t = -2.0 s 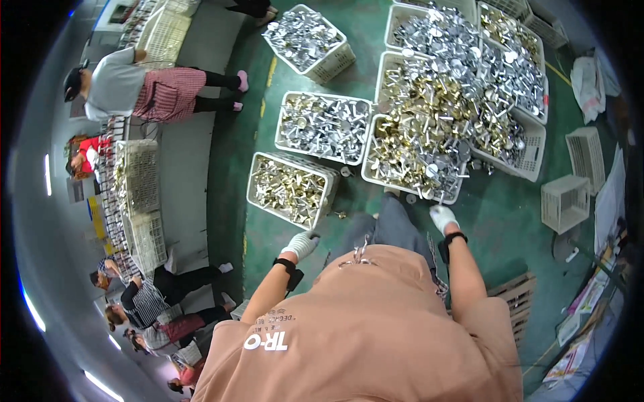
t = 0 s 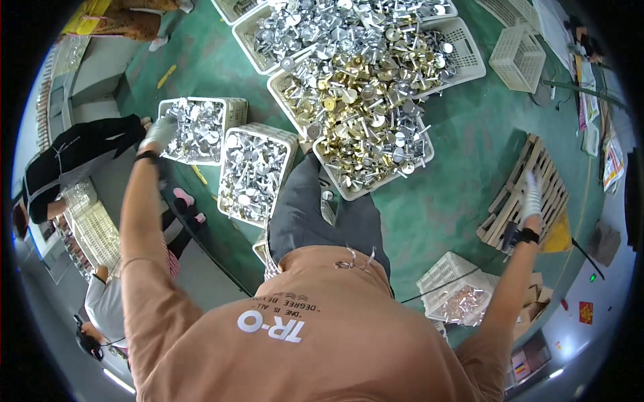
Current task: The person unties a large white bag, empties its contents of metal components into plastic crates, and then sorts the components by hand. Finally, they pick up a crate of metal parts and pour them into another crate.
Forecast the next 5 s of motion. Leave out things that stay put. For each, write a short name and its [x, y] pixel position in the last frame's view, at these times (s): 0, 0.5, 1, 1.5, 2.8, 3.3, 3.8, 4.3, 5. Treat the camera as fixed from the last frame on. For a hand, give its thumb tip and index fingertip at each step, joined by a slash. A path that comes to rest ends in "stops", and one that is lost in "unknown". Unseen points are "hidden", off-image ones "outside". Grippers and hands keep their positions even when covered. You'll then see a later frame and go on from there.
heap of gold metal parts: [360, 113] [360, 113] [411, 133] [408, 108] [376, 90] [376, 90] [376, 90] hidden hidden
left hand: [177, 121]/[183, 119] [47, 107]/[46, 110] [398, 168]/[395, 167] [384, 107]/[387, 108] [370, 138]/[357, 122] [393, 156]/[399, 153] [396, 172]/[404, 156] [352, 188]/[353, 183] [376, 255]/[376, 252]
right hand: [529, 169]/[535, 168] [622, 241]/[616, 225] [461, 144]/[465, 150] [442, 125]/[439, 127] [376, 134]/[386, 131] [420, 157]/[428, 150] [431, 133]/[436, 128] [449, 185]/[448, 180] [411, 221]/[408, 207]

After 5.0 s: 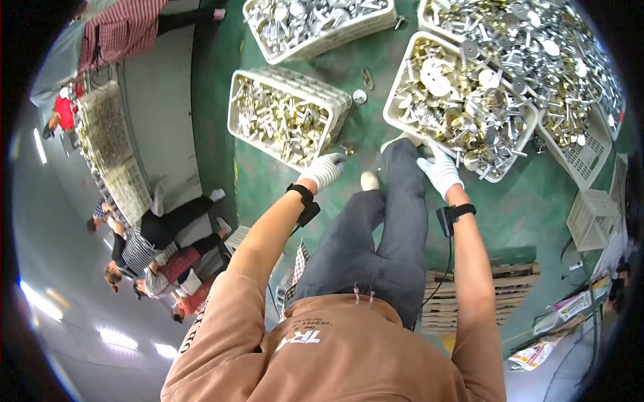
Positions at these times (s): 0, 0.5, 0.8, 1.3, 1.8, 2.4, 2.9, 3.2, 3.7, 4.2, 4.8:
silver disc part with stem: [359, 96] [359, 96] [359, 96] [369, 114] [454, 181] [448, 202] [440, 224] [475, 258] [581, 235] [615, 190] hidden
small gold part with stem: [348, 150] [348, 150] [348, 150] [352, 156] [333, 204] [318, 213] [304, 222] [317, 218] [489, 245] [608, 221] hidden
silver disc part with stem: hidden [411, 148] [426, 160] [442, 173] [452, 182] [446, 205] [437, 229] [471, 263] [575, 241] [610, 196] hidden
left hand: [342, 165]/[344, 160] [339, 203]/[338, 193] [345, 182]/[341, 167] [358, 163]/[357, 159] [333, 209]/[334, 208] [323, 205]/[323, 205] [309, 226]/[308, 224] [323, 213]/[323, 209] [495, 230]/[491, 219] [614, 212]/[607, 196] [558, 116]/[542, 106]
right hand: [420, 161]/[427, 143] [377, 160]/[379, 145] [372, 130]/[371, 114] [367, 114]/[367, 110] [442, 172]/[451, 171] [456, 163]/[464, 158] [446, 219]/[446, 219] [482, 255]/[483, 253] [587, 236]/[586, 229] [623, 196]/[625, 188] unknown

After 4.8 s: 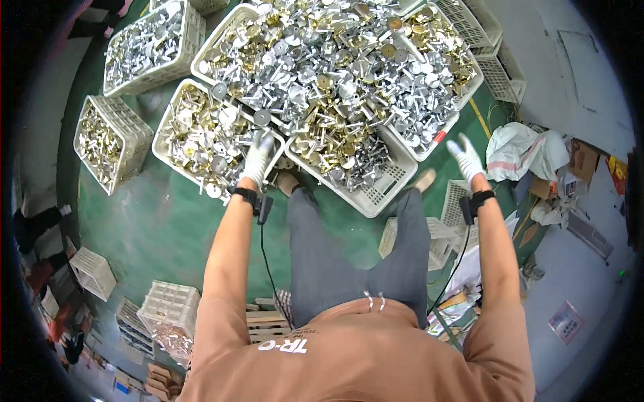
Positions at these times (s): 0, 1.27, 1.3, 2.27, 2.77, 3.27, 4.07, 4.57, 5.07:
bunch of silver metal parts: [337, 80] [352, 113] [358, 122] [346, 145] [346, 145] hidden hidden hidden hidden
handful of gold and silver disc parts: [292, 173] [292, 173] [292, 173] [292, 173] [292, 173] [292, 173] [290, 167] [287, 175] [295, 190]
left hand: [270, 138]/[267, 133] [353, 111]/[341, 107] [357, 118]/[344, 112] [271, 220]/[273, 218] [251, 227]/[243, 222] [241, 200]/[239, 197] [272, 161]/[272, 145] [281, 187]/[276, 170] [286, 195]/[276, 175]
right hand: [445, 142]/[457, 133] [362, 118]/[360, 106] [365, 126]/[362, 113] [340, 206]/[333, 197] [340, 217]/[340, 203] [310, 185]/[322, 176] [291, 169]/[300, 162] [285, 179]/[295, 163] [296, 198]/[307, 180]

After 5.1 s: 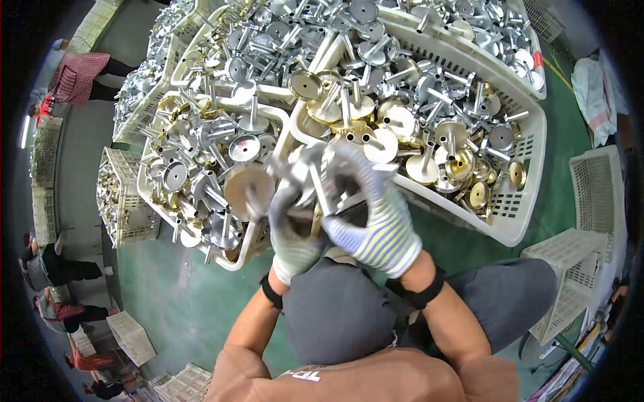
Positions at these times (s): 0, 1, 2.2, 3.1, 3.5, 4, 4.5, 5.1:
handful of gold and silver disc parts: [317, 181] [426, 111] hidden hidden hidden hidden hidden hidden
left hand: [308, 213]/[285, 173] [413, 133]/[435, 116] [357, 179]/[367, 125] outside outside outside outside [97, 366]/[103, 362]
right hand: [335, 217]/[345, 147] [412, 178]/[429, 150] [440, 214]/[436, 158] [428, 218]/[416, 190] [201, 288]/[155, 203] [89, 358]/[101, 348] [95, 270]/[103, 260] [64, 258]/[68, 253]

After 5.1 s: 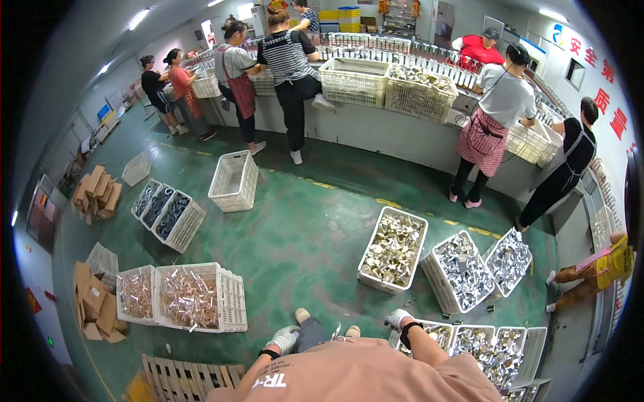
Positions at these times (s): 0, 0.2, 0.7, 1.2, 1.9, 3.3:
left hand: [298, 333]/[299, 329] [287, 336]/[288, 335] [268, 305]/[270, 305] [258, 300]/[261, 301] [280, 244]/[282, 245] [225, 250]/[226, 254]
right hand: [385, 322]/[388, 325] [390, 330]/[393, 332] [366, 306]/[368, 310] [352, 297]/[357, 298] [357, 253]/[359, 253] [302, 197]/[306, 199]

